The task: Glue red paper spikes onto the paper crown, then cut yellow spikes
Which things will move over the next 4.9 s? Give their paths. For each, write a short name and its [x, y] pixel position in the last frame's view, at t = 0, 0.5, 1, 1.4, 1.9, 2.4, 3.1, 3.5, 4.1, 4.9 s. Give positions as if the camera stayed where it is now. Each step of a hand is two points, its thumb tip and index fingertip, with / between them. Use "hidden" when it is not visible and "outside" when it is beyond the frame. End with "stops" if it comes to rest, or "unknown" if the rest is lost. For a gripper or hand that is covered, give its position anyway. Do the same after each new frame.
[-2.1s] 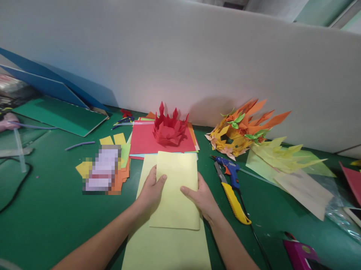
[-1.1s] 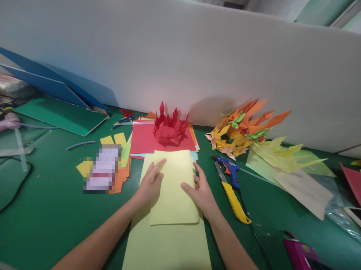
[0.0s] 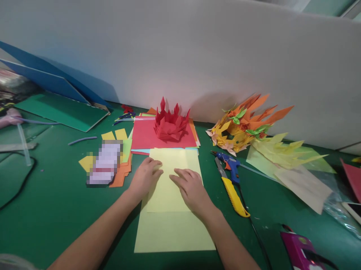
pale yellow paper sheet: [169, 180] [171, 179] [170, 180] [168, 178] [166, 176] [165, 177] [162, 170] [161, 170] [159, 166] [158, 166]
yellow utility knife: [231, 191] [231, 191] [231, 191] [231, 191] [231, 191] [231, 191] [231, 191] [231, 191] [231, 189] [206, 205]
left hand: [160, 169]/[162, 166] [159, 169]/[162, 168] [158, 169]/[161, 168] [156, 167]/[160, 164] [154, 165]/[157, 161] [154, 166]/[156, 159] [156, 166]/[152, 156] [156, 167]/[151, 155] [154, 166]/[148, 154] [169, 177]/[179, 174]
right hand: [181, 183]/[169, 177] [190, 176]/[180, 168] [189, 166]/[183, 157] [188, 162]/[182, 154] [185, 169]/[180, 167] [183, 175]/[180, 178] [179, 182]/[179, 188] [182, 201]/[183, 207] [224, 181]/[223, 180] [209, 206]/[199, 200]

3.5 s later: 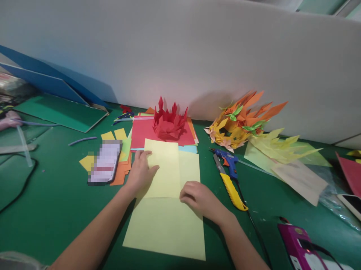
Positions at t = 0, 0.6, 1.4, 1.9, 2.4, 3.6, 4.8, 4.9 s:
yellow utility knife: [229, 187] [229, 185] [205, 201] [204, 200] [197, 200] [197, 197] [191, 202] [192, 202]
left hand: [156, 165]/[151, 154] [154, 165]/[147, 153] [169, 174]/[179, 172] [171, 172]/[179, 171] [174, 175]/[177, 171] [172, 172]/[176, 164] [179, 188]/[173, 179] [176, 188]/[171, 180]
right hand: [182, 197]/[182, 203] [222, 177]/[222, 176] [208, 202]/[198, 196] [208, 202]/[196, 196] [194, 198]/[186, 189] [197, 197]/[189, 187] [189, 200]/[182, 192] [190, 200]/[182, 191]

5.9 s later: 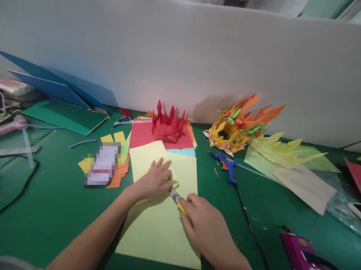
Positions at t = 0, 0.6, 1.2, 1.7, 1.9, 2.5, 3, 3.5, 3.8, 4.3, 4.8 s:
pale yellow paper sheet: [153, 168] [153, 168] [152, 168] [153, 168] [153, 168] [152, 168] [150, 176] stops
yellow utility knife: [184, 211] [190, 207] [193, 204] [190, 196] [188, 192] [182, 181] [183, 193] [182, 193] [181, 191] [179, 177] [177, 167]
left hand: [172, 181]/[169, 184] [178, 193]/[169, 183] [169, 175]/[172, 167] [169, 176]/[172, 165] [169, 176]/[172, 163] [169, 176]/[170, 163] [161, 166]/[168, 166] [166, 165]/[169, 157] [166, 166]/[169, 156] [167, 166]/[168, 154] [166, 166]/[166, 154]
right hand: [184, 211]/[177, 203] [191, 207]/[183, 194] [193, 205]/[186, 195] [190, 195]/[183, 186] [188, 193]/[181, 183] [182, 182]/[177, 174] [184, 194]/[176, 185] [183, 194]/[176, 185] [182, 192]/[177, 184] [179, 179]/[175, 172] [177, 168]/[174, 161]

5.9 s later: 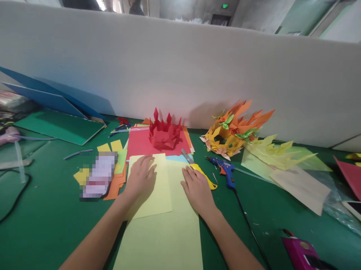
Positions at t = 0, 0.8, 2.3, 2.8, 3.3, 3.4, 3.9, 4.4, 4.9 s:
pale yellow paper sheet: [148, 184] [164, 190] [159, 209] stops
pale yellow paper sheet: [162, 219] [162, 219] [149, 203] [157, 203] [162, 203] [162, 203] [161, 191] [170, 187] [169, 190]
left hand: [152, 166]/[155, 160] [148, 166]/[146, 165] [143, 165]/[144, 169] [137, 161]/[133, 170] [151, 180]/[153, 174] [150, 183]/[155, 180] [153, 176]/[147, 170] [159, 178]/[162, 169] [161, 174]/[164, 169]
right hand: [183, 180]/[181, 170] [188, 175]/[202, 157] [178, 209]/[170, 226] [185, 192]/[183, 194] [185, 177]/[184, 176] [185, 177]/[185, 173] [190, 175]/[198, 160] [180, 183]/[189, 162] [176, 184]/[185, 166]

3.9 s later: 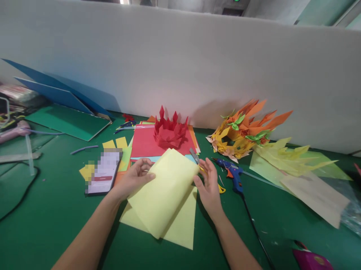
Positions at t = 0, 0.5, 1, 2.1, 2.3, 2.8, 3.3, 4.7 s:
pale yellow paper sheet: [165, 191] [174, 187] [173, 190] [173, 189] [173, 189] [173, 189] [173, 189] [165, 182]
left hand: [157, 176]/[152, 168] [164, 178]/[166, 168] [166, 174]/[168, 168] [167, 177]/[167, 167] [167, 177]/[168, 166] [167, 178]/[168, 166] [166, 181]/[166, 165] [153, 178]/[161, 169]
right hand: [195, 176]/[204, 160] [186, 184]/[194, 162] [180, 185]/[190, 166] [179, 185]/[190, 166] [179, 186]/[190, 166] [179, 186]/[190, 166] [179, 186]/[190, 165] [179, 189]/[171, 181]

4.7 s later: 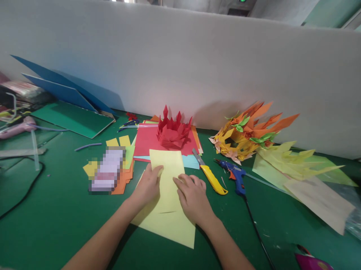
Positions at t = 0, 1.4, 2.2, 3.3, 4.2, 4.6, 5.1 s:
pale yellow paper sheet: [168, 181] [169, 181] [168, 183] [163, 176] [159, 174] [157, 172] [154, 170]
yellow utility knife: [210, 176] [210, 176] [210, 176] [210, 176] [210, 176] [210, 175] [207, 195]
left hand: [156, 177]/[163, 168] [158, 178]/[163, 169] [153, 180]/[162, 170] [151, 175]/[158, 164] [151, 172]/[151, 163] [149, 167]/[149, 161] [148, 165]/[146, 160]
right hand: [181, 189]/[173, 180] [182, 185]/[191, 163] [181, 177]/[176, 165] [180, 175]/[176, 173] [196, 182]/[195, 169] [208, 176]/[205, 164] [215, 197]/[201, 188]

